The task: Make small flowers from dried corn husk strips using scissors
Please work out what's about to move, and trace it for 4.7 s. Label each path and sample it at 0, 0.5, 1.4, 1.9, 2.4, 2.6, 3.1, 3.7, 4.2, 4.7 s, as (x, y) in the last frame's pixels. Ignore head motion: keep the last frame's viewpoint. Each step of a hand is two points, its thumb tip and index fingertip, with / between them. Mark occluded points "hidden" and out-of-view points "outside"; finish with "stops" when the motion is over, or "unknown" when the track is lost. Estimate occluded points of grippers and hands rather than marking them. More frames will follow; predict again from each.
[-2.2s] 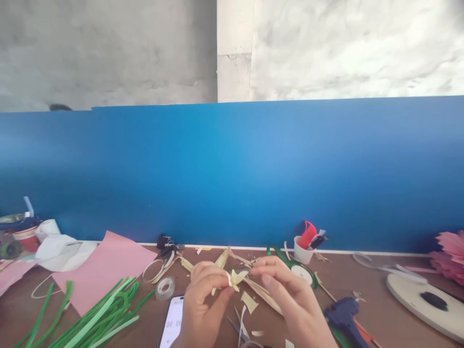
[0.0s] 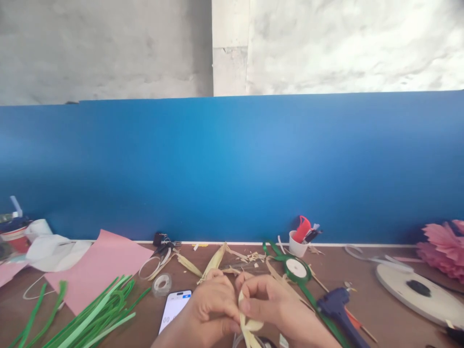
small corn husk flower: (246, 326) (234, 269) (229, 269) (227, 277) (228, 270) (232, 271) (230, 271) (233, 280) (229, 282) (232, 285)
left hand: (249, 329)/(249, 346) (224, 274)/(229, 288) (221, 274)/(226, 285) (221, 284)/(226, 298) (217, 274)/(223, 281) (219, 277)/(226, 283) (222, 276)/(229, 289) (223, 277)/(229, 287) (226, 278)/(229, 292) (225, 284)/(233, 291)
right hand: (239, 303)/(248, 314) (248, 276)/(249, 268) (251, 273)/(242, 271) (242, 285)/(238, 295) (239, 284)/(239, 276) (241, 278)/(236, 282) (241, 278)/(233, 285) (239, 276)/(241, 282) (244, 273)/(236, 275) (237, 282)/(241, 289)

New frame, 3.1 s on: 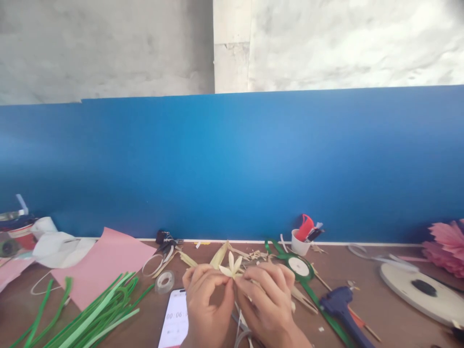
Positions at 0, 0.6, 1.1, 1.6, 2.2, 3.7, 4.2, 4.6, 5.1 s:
small corn husk flower: (233, 270) (235, 279) (232, 281) (235, 284) (249, 301) (230, 278) (235, 271) (234, 272) (240, 282)
left hand: (224, 275)/(232, 288) (226, 275)/(231, 286) (229, 277)/(232, 291) (227, 283)/(235, 289) (239, 294)/(238, 306) (229, 277)/(231, 280) (231, 272)/(234, 278) (231, 271)/(227, 289) (237, 284)/(232, 296)
right hand: (244, 277)/(236, 283) (242, 274)/(244, 281) (246, 272)/(239, 273) (240, 280)/(244, 287) (248, 276)/(252, 294) (235, 282)/(233, 278) (232, 274)/(234, 279) (254, 258)/(245, 267) (244, 281)/(249, 289)

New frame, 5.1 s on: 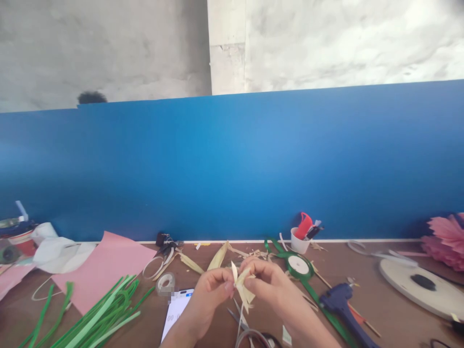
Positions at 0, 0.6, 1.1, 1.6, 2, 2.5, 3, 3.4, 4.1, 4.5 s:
small corn husk flower: (239, 281) (233, 283) (228, 278) (232, 266) (233, 267) (233, 270) (236, 266) (236, 264) (241, 285) (257, 297)
left hand: (235, 283)/(231, 296) (227, 284)/(225, 291) (230, 279)/(228, 280) (229, 268)/(227, 288) (231, 270)/(232, 280) (232, 273)/(229, 276) (234, 275)/(235, 273) (238, 281)/(241, 274) (229, 283)/(238, 285) (243, 293)/(253, 298)
right hand: (242, 280)/(247, 288) (246, 276)/(240, 279) (240, 266)/(236, 280) (230, 273)/(230, 276) (233, 272)/(231, 278) (234, 272)/(232, 279) (241, 272)/(239, 275) (244, 270)/(240, 272) (258, 288)/(249, 288) (264, 294)/(266, 309)

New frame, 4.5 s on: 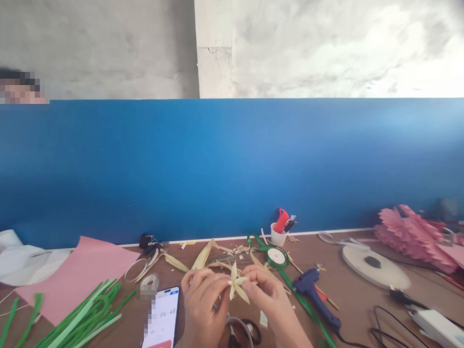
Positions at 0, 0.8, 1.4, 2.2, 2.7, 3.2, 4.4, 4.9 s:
small corn husk flower: (236, 284) (247, 290) (240, 275) (227, 256) (226, 257) (227, 262) (229, 272) (229, 273)
blue hot glue gun: (312, 291) (312, 291) (312, 290) (288, 291) (262, 293) (263, 295) (265, 299) (265, 299)
left hand: (223, 283)/(232, 286) (234, 287)/(242, 293) (239, 285)/(237, 287) (232, 265)/(226, 269) (227, 266)/(223, 272) (225, 267)/(224, 272) (217, 268)/(223, 275) (219, 270)/(223, 276)
right hand: (241, 281)/(243, 294) (254, 291)/(257, 299) (323, 306)/(318, 295) unknown

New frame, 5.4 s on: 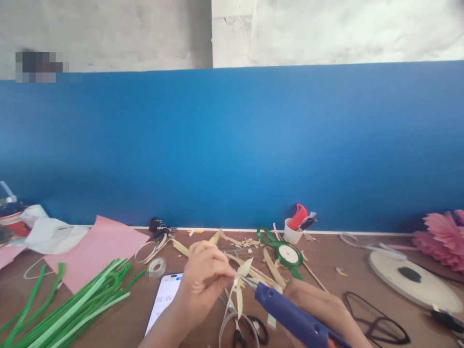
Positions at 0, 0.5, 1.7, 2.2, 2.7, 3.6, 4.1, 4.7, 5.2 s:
small corn husk flower: (240, 280) (239, 282) (227, 263) (230, 273) (230, 269) (215, 249) (231, 244) (237, 248) (239, 249)
blue hot glue gun: (287, 314) (284, 315) (325, 300) stops
left hand: (232, 271)/(236, 281) (230, 271)/(235, 283) (229, 267)/(224, 272) (221, 273)/(223, 279) (226, 272)/(224, 276) (220, 258)/(215, 262) (231, 257)/(231, 257) (236, 261)/(238, 270) (237, 268)/(240, 278)
right hand: (283, 318)/(287, 333) (282, 317)/(285, 334) (337, 307)/(334, 304) (235, 280)/(240, 289) (246, 262)/(241, 265) (262, 248)/(263, 252) (224, 267)/(225, 273) (234, 259)/(237, 263) (235, 261)/(240, 268)

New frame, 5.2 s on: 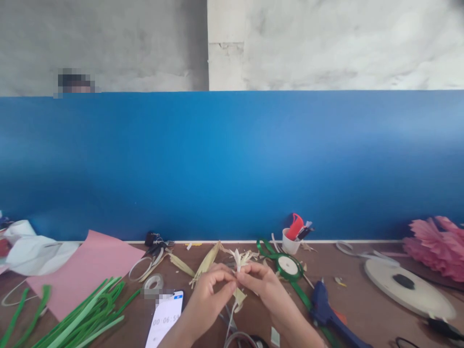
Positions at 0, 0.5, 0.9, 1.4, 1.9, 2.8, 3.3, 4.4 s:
small corn husk flower: (239, 261) (239, 266) (242, 265) (240, 266) (249, 258) (270, 244) (270, 248) hidden
thin floral wires: hidden hidden hidden hidden hidden (253, 257) (253, 258) (238, 229)
left hand: (237, 282)/(241, 292) (244, 291)/(245, 308) (244, 293)/(244, 299) (229, 279)/(226, 293) (215, 282)/(220, 287) (252, 267)/(252, 259) (252, 261)/(251, 253) (240, 225)/(239, 220)
right hand: (235, 274)/(241, 281) (238, 282)/(242, 294) (239, 280)/(241, 289) (237, 275)/(240, 290) (252, 268)/(254, 273) (268, 255)/(270, 260) (267, 258)/(273, 266) (249, 285)/(253, 290)

